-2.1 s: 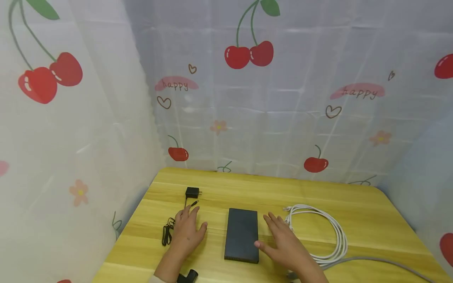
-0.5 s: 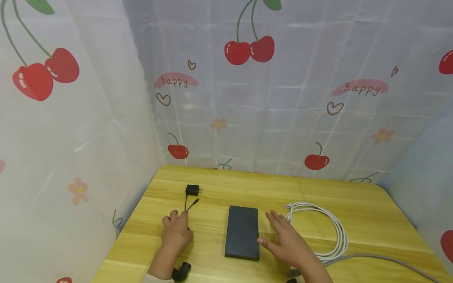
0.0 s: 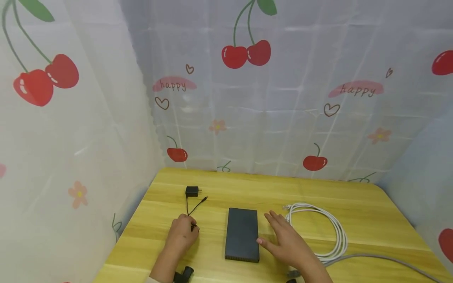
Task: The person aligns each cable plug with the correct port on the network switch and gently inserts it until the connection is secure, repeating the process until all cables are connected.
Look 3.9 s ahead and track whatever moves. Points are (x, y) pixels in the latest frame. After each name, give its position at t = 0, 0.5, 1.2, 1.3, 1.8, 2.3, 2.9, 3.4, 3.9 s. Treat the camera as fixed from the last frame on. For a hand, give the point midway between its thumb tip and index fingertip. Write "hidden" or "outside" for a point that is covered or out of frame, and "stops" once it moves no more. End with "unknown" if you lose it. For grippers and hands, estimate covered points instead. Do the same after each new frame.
black power adapter with cord: (188, 204) (189, 203) (192, 200) (192, 201) (202, 202) (214, 214) (220, 217) stops
left hand: (199, 226) (200, 230) (206, 218) (207, 216) (215, 210) (221, 208) (225, 209) (228, 211) (235, 218)
right hand: (263, 226) (260, 224) (245, 218) (243, 218) (230, 218) (223, 218) (224, 213) (225, 216) (231, 213)

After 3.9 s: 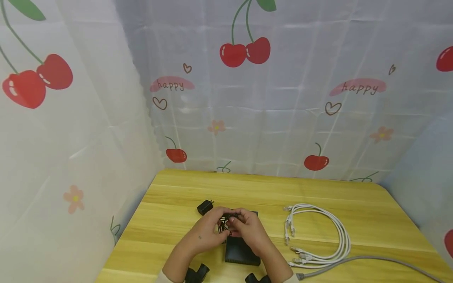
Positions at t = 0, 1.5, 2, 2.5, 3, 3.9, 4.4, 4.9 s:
black power adapter with cord: (224, 220) (222, 217) (222, 215) (226, 213) (225, 215) (226, 214) stops
left hand: (235, 221) (227, 216) stops
right hand: (231, 216) (225, 218) (223, 222) (227, 219) (226, 220) (228, 219) (228, 217) (228, 215)

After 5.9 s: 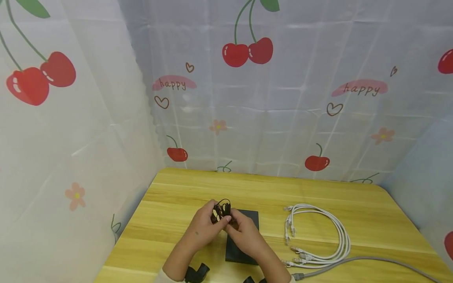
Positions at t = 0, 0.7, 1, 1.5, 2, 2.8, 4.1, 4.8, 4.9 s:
left hand: (230, 213) (225, 214) (223, 215) (224, 214) (223, 213) (220, 216) (228, 209) (231, 212) (230, 212)
right hand: (223, 219) (220, 222) (220, 222) (220, 226) (215, 237) (219, 227) (222, 217) (221, 224) (222, 222)

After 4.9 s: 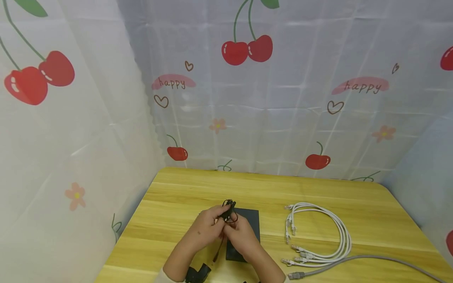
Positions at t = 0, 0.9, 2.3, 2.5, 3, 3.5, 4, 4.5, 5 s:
black power adapter with cord: (228, 211) (212, 207) (206, 218) (211, 226) (198, 211) (206, 239) (191, 213) stops
left hand: (231, 211) (220, 207) (204, 214) (211, 211) (235, 218) (224, 211) (222, 225) stops
right hand: (222, 221) (223, 223) (219, 219) (218, 220) (221, 224) (232, 221) (229, 232) (226, 241) (225, 242)

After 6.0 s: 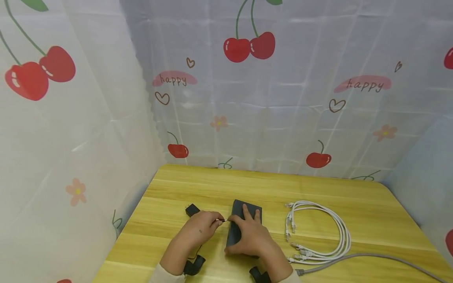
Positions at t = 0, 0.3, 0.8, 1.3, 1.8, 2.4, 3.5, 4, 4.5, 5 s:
left hand: (226, 223) (229, 225) (230, 227) (231, 231) (232, 234) (231, 230) (231, 236) stops
right hand: (227, 233) (229, 229) (230, 227) stops

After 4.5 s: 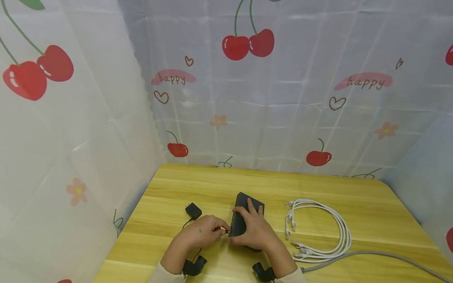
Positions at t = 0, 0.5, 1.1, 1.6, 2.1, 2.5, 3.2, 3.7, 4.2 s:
right hand: (232, 223) (232, 224) (232, 224) (231, 224) (229, 229) (229, 232) (228, 236) stops

